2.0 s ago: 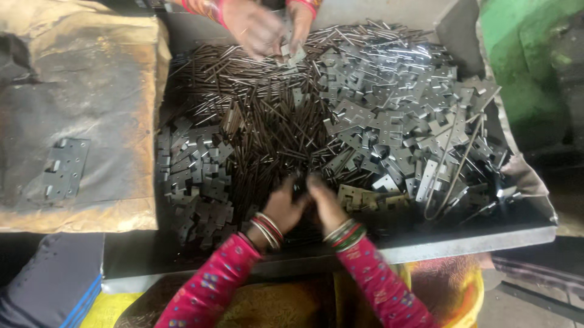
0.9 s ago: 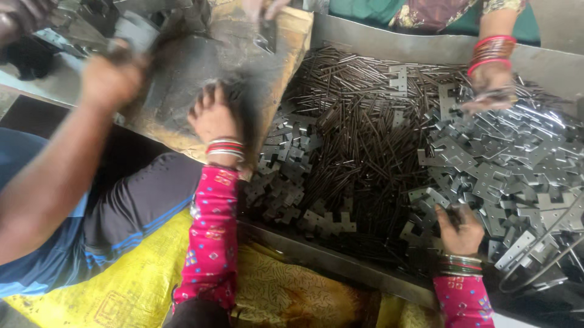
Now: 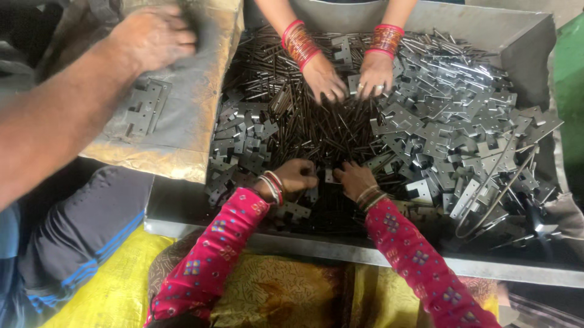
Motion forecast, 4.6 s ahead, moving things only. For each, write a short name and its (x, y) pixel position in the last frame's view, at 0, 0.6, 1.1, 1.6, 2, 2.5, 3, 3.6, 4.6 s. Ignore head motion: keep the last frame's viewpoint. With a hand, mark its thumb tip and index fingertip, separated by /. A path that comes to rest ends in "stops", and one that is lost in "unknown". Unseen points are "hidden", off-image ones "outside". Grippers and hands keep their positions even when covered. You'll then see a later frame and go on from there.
steel hinge: (310, 173) (327, 168) (334, 172) (185, 97) (139, 105) stops
steel hinge: hidden hidden hidden hidden hidden hidden (310, 162) (321, 151) (115, 94)
notched steel hinge leaf: hidden hidden hidden hidden (416, 152) (389, 165) (346, 148) (371, 179) hidden
left hand: (319, 182)/(314, 176) (343, 178)/(333, 159) (321, 185)/(327, 169) (182, 107)/(181, 101) (252, 141)/(250, 136) (304, 207)/(305, 204) (316, 163)/(313, 157) (320, 163)/(323, 147) (109, 91)/(70, 77)
right hand: (344, 182)/(338, 172) (359, 178)/(352, 172) (369, 200)/(371, 186) (404, 171)/(407, 162) (423, 171)/(424, 153) (390, 162)/(382, 154) (347, 160)/(355, 147) (369, 172)/(359, 165) (390, 178)/(374, 158)

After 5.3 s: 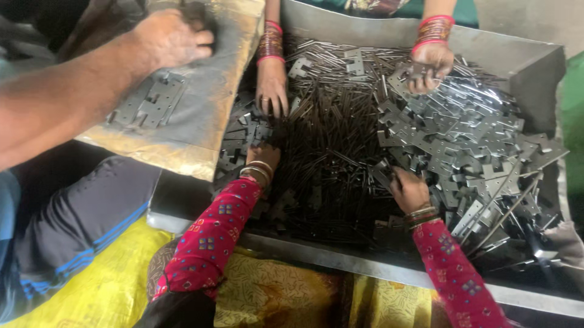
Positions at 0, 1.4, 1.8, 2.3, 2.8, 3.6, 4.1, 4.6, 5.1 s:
steel hinge: (262, 137) (329, 135) (364, 172) (133, 88) (151, 91) stops
steel hinge: hidden hidden hidden hidden (270, 133) (301, 143) (305, 140) (342, 193) (330, 163)
notched steel hinge leaf: (385, 175) (395, 206) hidden hidden hidden hidden hidden hidden hidden
notched steel hinge leaf: hidden hidden hidden hidden (443, 183) (381, 169) (378, 149) hidden hidden
left hand: (273, 150)/(273, 150) (307, 158)/(313, 136) (340, 186)/(342, 170) (154, 94)/(143, 76) (278, 152)/(277, 151) (304, 135)/(304, 138) (310, 137)/(307, 133) (351, 201)/(353, 174) (325, 165)/(326, 150)
right hand: (394, 183)/(396, 170) (401, 188)/(389, 179) (358, 190)/(350, 178) (405, 201)/(419, 192) (430, 184)/(441, 172) (400, 151)/(374, 156) (368, 145)/(375, 142) (362, 175)/(346, 180) (432, 176)/(450, 168)

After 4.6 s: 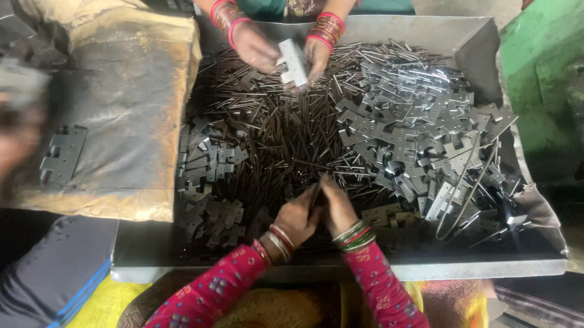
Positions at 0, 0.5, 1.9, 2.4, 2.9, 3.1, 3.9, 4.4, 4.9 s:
steel hinge: (316, 196) (296, 169) (110, 142) hidden hidden hidden hidden hidden hidden
steel hinge: hidden hidden hidden (220, 152) (215, 152) (246, 144) (273, 166) (302, 183) (140, 116)
notched steel hinge leaf: hidden hidden hidden (400, 176) (302, 163) (309, 157) (339, 187) hidden hidden
left hand: (319, 206)/(315, 179) (285, 177)/(283, 161) (239, 167)/(239, 165) (233, 167)/(232, 159) (231, 168)/(228, 149) (245, 149)/(236, 139) (269, 148)/(275, 150) (297, 179)/(294, 161) (138, 136)/(137, 116)
right hand: (326, 177)/(313, 185) (397, 160)/(411, 149) (348, 176)/(353, 173) (422, 157)/(398, 155) (311, 169)/(306, 154) (317, 170)/(315, 151) (333, 174)/(321, 170) (336, 171)/(339, 164) (358, 160)/(365, 147)

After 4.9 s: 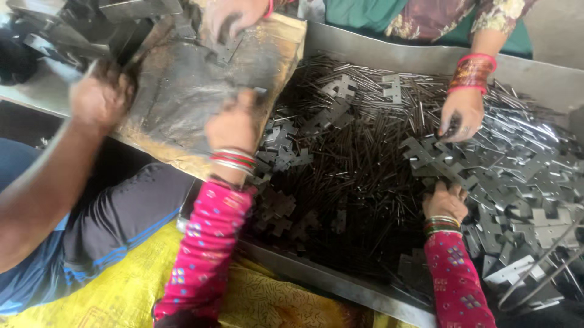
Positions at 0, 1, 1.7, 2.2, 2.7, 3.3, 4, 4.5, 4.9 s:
long bent metal tongs: (543, 264) (543, 264) (543, 264) (543, 264) (543, 264) (543, 258) (544, 251) (374, 181) (348, 188)
steel hinge: (251, 97) (198, 115) (198, 115) (198, 115) hidden hidden hidden hidden hidden
steel hinge: hidden hidden (282, 136) (353, 164) (362, 192) (341, 133) (193, 116) hidden hidden
notched steel hinge leaf: hidden (405, 188) (419, 177) (406, 206) hidden hidden hidden hidden hidden
left hand: (242, 113)/(247, 96) (283, 156)/(283, 147) (296, 162)/(287, 145) (352, 159)/(357, 156) (358, 191)/(364, 175) (322, 150)/(336, 128) (312, 180)/(308, 179) (365, 269)/(344, 264) (360, 263)/(341, 257)
right hand: (426, 197)/(439, 186) (392, 190)/(395, 189) (404, 178)/(407, 177) (407, 199)/(399, 191) (446, 228)/(461, 223) (545, 250)/(555, 263) (545, 252)/(562, 243) (385, 214)/(391, 190) (361, 199)/(347, 178)

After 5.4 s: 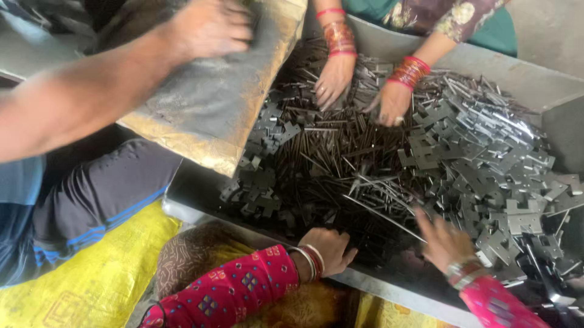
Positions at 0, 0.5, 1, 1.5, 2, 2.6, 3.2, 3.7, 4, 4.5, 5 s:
long bent metal tongs: (401, 219) (398, 224) (362, 188) (424, 211) (372, 181) (403, 205) (362, 182) (388, 221) (373, 239) (336, 196) (304, 160)
left hand: (354, 254)/(335, 250) (352, 252)/(336, 247) (352, 255)/(337, 250) (352, 253)/(338, 248) (350, 255)/(335, 249) (351, 253)/(337, 249) (350, 252)/(337, 247) (355, 255)/(341, 249) (350, 251)/(336, 246) (151, 17)/(148, 8) (300, 171)/(288, 169)
right hand: (425, 250)/(418, 204) (439, 243)/(411, 215) (386, 204)/(375, 177) (450, 246)/(444, 204) (388, 209)/(389, 175) (426, 237)/(423, 202) (376, 199)/(371, 171) (411, 261)/(412, 218) (400, 278)/(398, 233) (290, 153)/(289, 127) (336, 182)/(320, 159)

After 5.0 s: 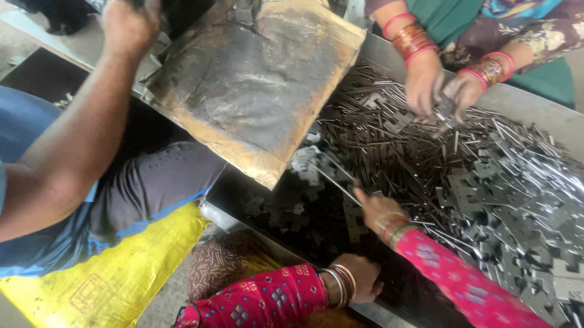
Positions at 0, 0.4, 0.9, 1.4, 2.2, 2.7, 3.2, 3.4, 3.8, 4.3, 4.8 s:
long bent metal tongs: (342, 180) (390, 195) (303, 193) (357, 234) (364, 222) (368, 215) (417, 214) (425, 203) (422, 223) (420, 227) (409, 233)
left hand: (342, 193)/(330, 189) (386, 290)/(373, 281) (385, 285)/(387, 267) (390, 292)/(379, 285) (278, 64)/(287, 60) (378, 257)/(369, 252) (397, 287)/(383, 279) (396, 286)/(385, 278) (405, 283)/(389, 272) (385, 262)/(390, 256) (382, 244)/(384, 234)
right hand: (372, 207)/(358, 182) (418, 233)/(411, 192) (329, 218)/(308, 194) (411, 255)/(374, 227) (317, 207)/(297, 201) (413, 231)/(384, 212) (465, 242)/(436, 209) (460, 240)/(451, 203) (418, 245)/(413, 238) (410, 244)/(400, 237) (420, 296)/(428, 308)

